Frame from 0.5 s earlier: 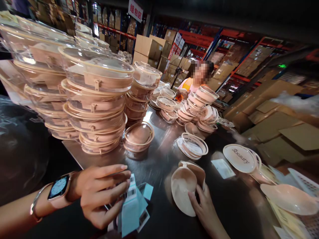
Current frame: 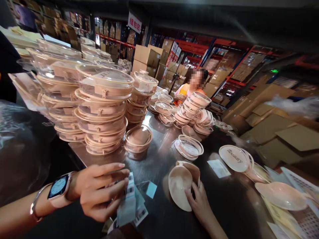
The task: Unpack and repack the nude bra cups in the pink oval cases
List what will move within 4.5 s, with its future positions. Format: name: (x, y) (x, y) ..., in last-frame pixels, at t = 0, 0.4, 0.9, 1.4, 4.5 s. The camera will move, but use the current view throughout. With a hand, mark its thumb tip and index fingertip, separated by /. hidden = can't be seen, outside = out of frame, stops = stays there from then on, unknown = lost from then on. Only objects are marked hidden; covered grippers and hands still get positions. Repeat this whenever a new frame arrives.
nude bra cups: (183, 185) (182, 182) (179, 181) (179, 181) (179, 191)
left hand: (116, 192)/(119, 199) (103, 207)/(106, 216) (90, 233)/(92, 238) outside (136, 204)/(148, 212)
right hand: (186, 188)/(186, 183) (186, 186)/(194, 173) (179, 186)/(200, 175) (179, 184)/(203, 176) (194, 191)/(207, 179)

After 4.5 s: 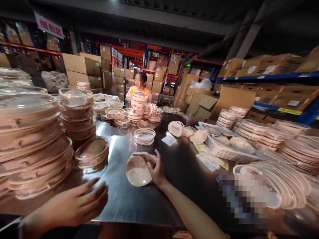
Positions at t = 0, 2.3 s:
nude bra cups: (140, 169) (145, 147)
left hand: (96, 197)/(109, 195) (143, 148)/(141, 152)
right hand: (149, 163)/(155, 150) (150, 159)/(151, 158)

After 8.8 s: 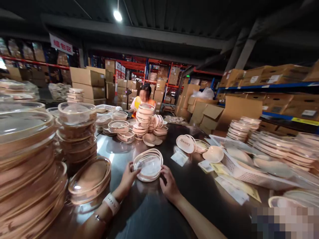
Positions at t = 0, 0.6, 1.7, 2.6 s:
nude bra cups: (148, 167) (165, 163) hidden hidden
pink oval case with clear lid: (148, 165) (164, 161) (200, 146) (200, 146)
pink oval case with printed logo: (186, 143) (186, 143) (178, 140) (145, 162)
right hand: (160, 178)/(158, 171) (180, 160)/(174, 160) (181, 140)/(181, 141) (155, 169)/(155, 171)

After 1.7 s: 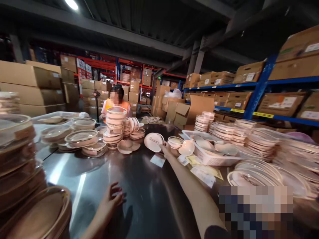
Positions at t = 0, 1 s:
pink oval case with printed logo: (155, 142) (116, 180)
left hand: (124, 190)/(117, 184) (106, 196)/(114, 184)
right hand: (158, 141)/(158, 142) (132, 182)/(130, 186)

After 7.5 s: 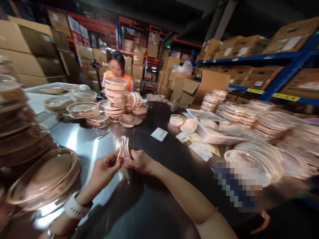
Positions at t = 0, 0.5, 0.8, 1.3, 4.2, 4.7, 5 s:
pink oval case with printed logo: (124, 151) (121, 152) (119, 150) (121, 149) (109, 157) (128, 179) (117, 165)
nude bra cups: hidden hidden hidden hidden (107, 156) (126, 184) (116, 167)
left hand: (125, 159)/(123, 152) (123, 154)/(119, 150) (124, 157)/(121, 148) (121, 152)/(121, 147) (116, 162)/(118, 158) (119, 175)/(124, 169) (112, 156)/(112, 151)
right hand: (124, 160)/(126, 156) (126, 157)/(125, 156) (125, 155)/(123, 154) (128, 151)/(132, 138) (126, 156)/(124, 155) (133, 158)/(131, 158) (123, 159)/(124, 157)

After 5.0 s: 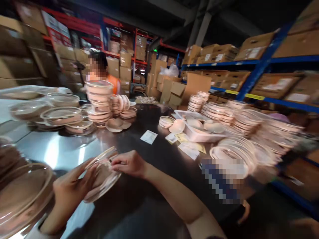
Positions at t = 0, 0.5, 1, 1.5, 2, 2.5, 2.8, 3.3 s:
pink oval case with printed logo: (101, 175) (103, 178) (90, 163) (91, 168) stops
nude bra cups: (101, 177) (106, 179) (129, 134) (100, 154) (103, 170) (120, 174) (124, 157) (114, 150)
left hand: (96, 166)/(95, 159) (96, 162)/(100, 159) (86, 158)/(87, 151) (85, 164)/(82, 147) (95, 164)/(106, 160) (118, 176)/(119, 174) (123, 179)/(121, 183) (75, 170)/(75, 172)
right hand: (109, 167)/(110, 164) (111, 175)/(98, 173) (135, 137)/(133, 137) (116, 150)/(115, 157) (115, 154)/(114, 147) (126, 141)/(128, 144) (138, 132)/(138, 135) (143, 135)/(148, 139)

